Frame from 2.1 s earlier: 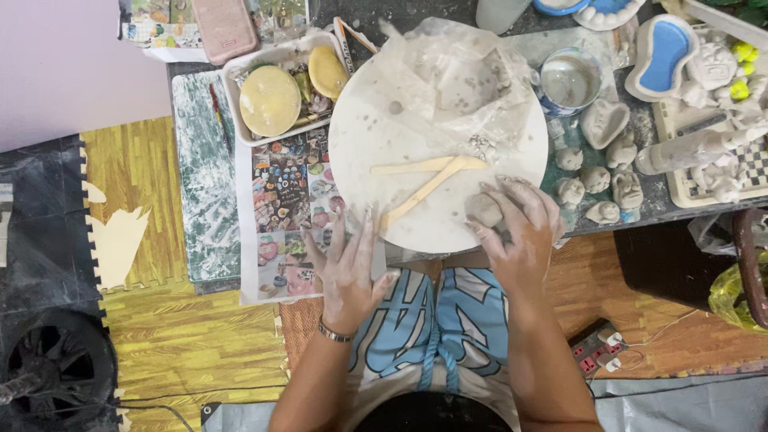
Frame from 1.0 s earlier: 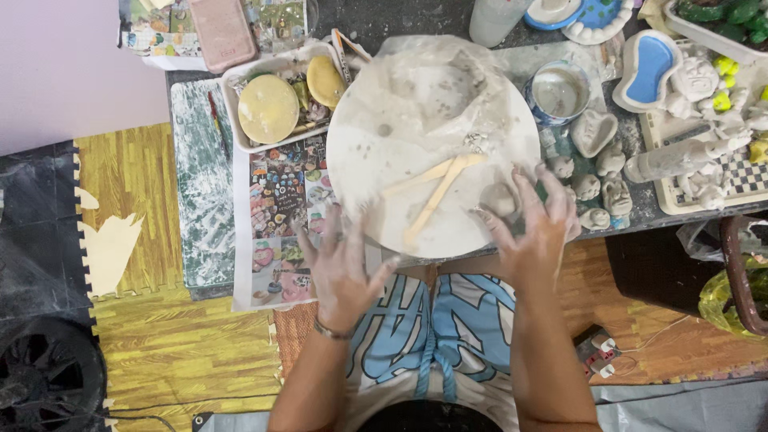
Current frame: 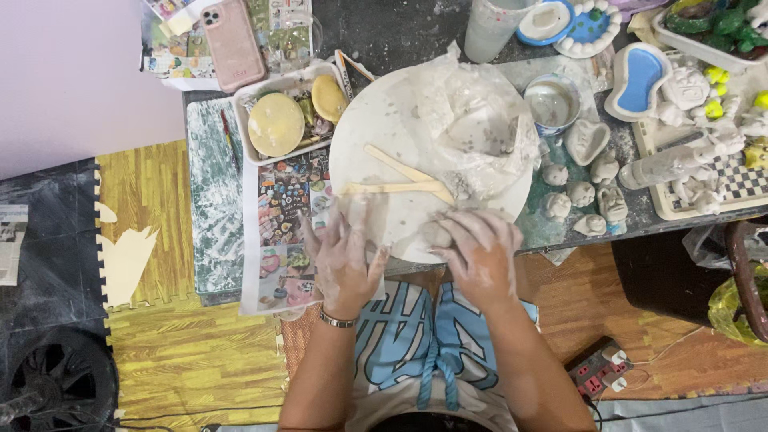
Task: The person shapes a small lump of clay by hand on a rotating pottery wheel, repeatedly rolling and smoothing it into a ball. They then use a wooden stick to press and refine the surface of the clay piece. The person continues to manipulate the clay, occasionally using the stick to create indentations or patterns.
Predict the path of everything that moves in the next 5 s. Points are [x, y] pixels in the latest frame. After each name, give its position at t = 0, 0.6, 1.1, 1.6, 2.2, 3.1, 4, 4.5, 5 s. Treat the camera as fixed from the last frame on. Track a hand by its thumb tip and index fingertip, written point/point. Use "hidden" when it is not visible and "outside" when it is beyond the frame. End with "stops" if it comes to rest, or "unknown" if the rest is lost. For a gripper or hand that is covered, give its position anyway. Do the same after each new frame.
gray clay ball: [437, 233] [431, 231] [441, 227] [407, 216] [399, 194] [396, 200] stops
clear plastic bag of clay: [480, 122] [480, 122] [480, 122] [480, 122] [480, 122] [478, 146] [490, 131] outside [379, 14]
left hand: [388, 244]/[364, 204] [428, 253]/[412, 207] [463, 241]/[436, 199] [423, 227]/[393, 170] [410, 212]/[386, 141] [408, 216]/[381, 155] [411, 217]/[380, 160] [420, 218]/[389, 163] [417, 218]/[384, 160]
right hand: [437, 248]/[443, 220] [436, 257]/[442, 216] [536, 219]/[599, 187] [544, 209]/[596, 179] [534, 219]/[580, 195] [443, 223]/[513, 165] [461, 214]/[497, 184] [389, 57]/[415, 12] [403, 47]/[420, 15]

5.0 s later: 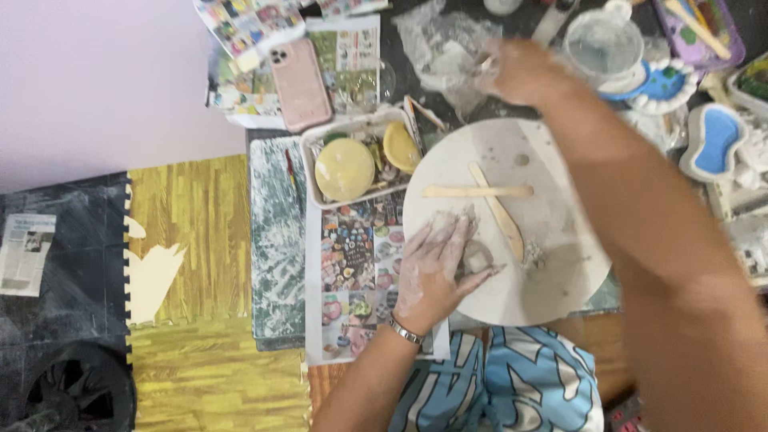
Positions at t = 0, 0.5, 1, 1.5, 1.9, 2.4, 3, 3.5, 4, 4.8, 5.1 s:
round white pottery wheel: [510, 221] [510, 221] [510, 221] [510, 221] [510, 221] [510, 221] [510, 221] [511, 216] [502, 208] stops
gray clay ball: [476, 257] [474, 256] [476, 256] [476, 257] [475, 256] [476, 259] [472, 256] [509, 295] [447, 244] [473, 250] [473, 252]
pair of wooden sculpting sticks: [488, 199] [488, 199] [488, 199] [488, 196] [490, 195] [498, 105] [468, 53] [491, 64] [491, 64] hidden hidden
tiny clay bit: [522, 160] [513, 141] hidden hidden hidden hidden hidden hidden hidden hidden hidden
left hand: [491, 275]/[464, 216] [490, 269]/[459, 210] [491, 269]/[463, 214] [494, 270]/[468, 213] [492, 269]/[463, 212] [491, 273]/[463, 215] [485, 270]/[458, 213] [520, 304]/[496, 255] [459, 262]/[426, 217] [481, 270]/[452, 209] [488, 270]/[448, 210]
right hand: [470, 87]/[488, 54] [496, 142]/[520, 130] [453, 48]/[457, 29] [489, 204]/[493, 144] [483, 204]/[489, 150] [508, 125]/[516, 77] [481, 88]/[472, 63] [652, 269]/[673, 254] [621, 269]/[665, 238] [596, 274]/[630, 245] [612, 269]/[667, 258]

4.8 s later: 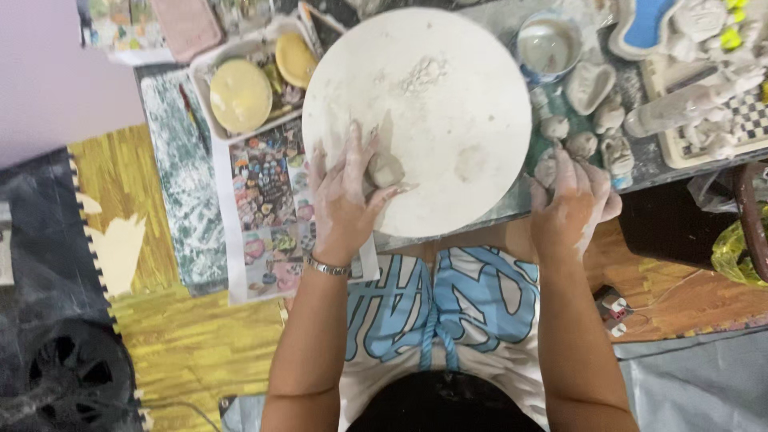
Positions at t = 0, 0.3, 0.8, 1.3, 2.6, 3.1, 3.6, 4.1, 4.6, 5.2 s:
round sculpted clay face: [548, 172] [552, 163] [421, 146] stops
eye-shaped clay piece: hidden hidden [589, 181] [589, 181] [592, 173] [593, 173] [595, 174] [443, 181] [437, 189] [437, 189]
left hand: [399, 191]/[353, 126] [403, 189]/[344, 126] [406, 198]/[359, 132] [402, 191]/[366, 135] [405, 184]/[361, 129] [401, 185]/[364, 129] [406, 187]/[368, 131] [404, 194]/[359, 135] [404, 198]/[356, 136] [403, 198]/[388, 156]
right hand: [529, 184]/[558, 146] [528, 171]/[580, 150] [439, 180]/[461, 131] [564, 204]/[632, 186] [582, 196]/[614, 165] [582, 189]/[645, 146] [579, 185]/[678, 161] [433, 206]/[462, 141] [499, 204]/[545, 159] [441, 223]/[460, 173]

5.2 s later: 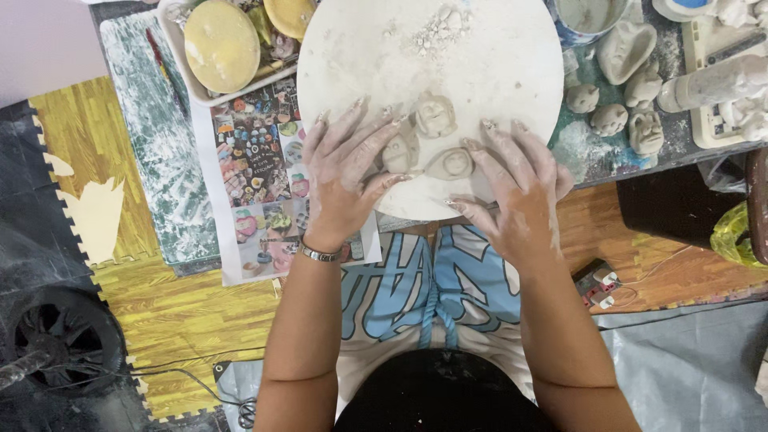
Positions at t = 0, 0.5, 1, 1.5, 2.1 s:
gray clay ball: [397, 150] [392, 110] [386, 95] [388, 101] [393, 102]
left hand: [409, 178]/[393, 127] [388, 135]/[386, 85] [394, 124]/[376, 67] [386, 130]/[385, 73] [393, 130]/[367, 52]
right hand: [451, 205]/[475, 149] [447, 206]/[482, 147] [456, 202]/[480, 152] [457, 202]/[481, 146] [449, 145]/[430, 90]

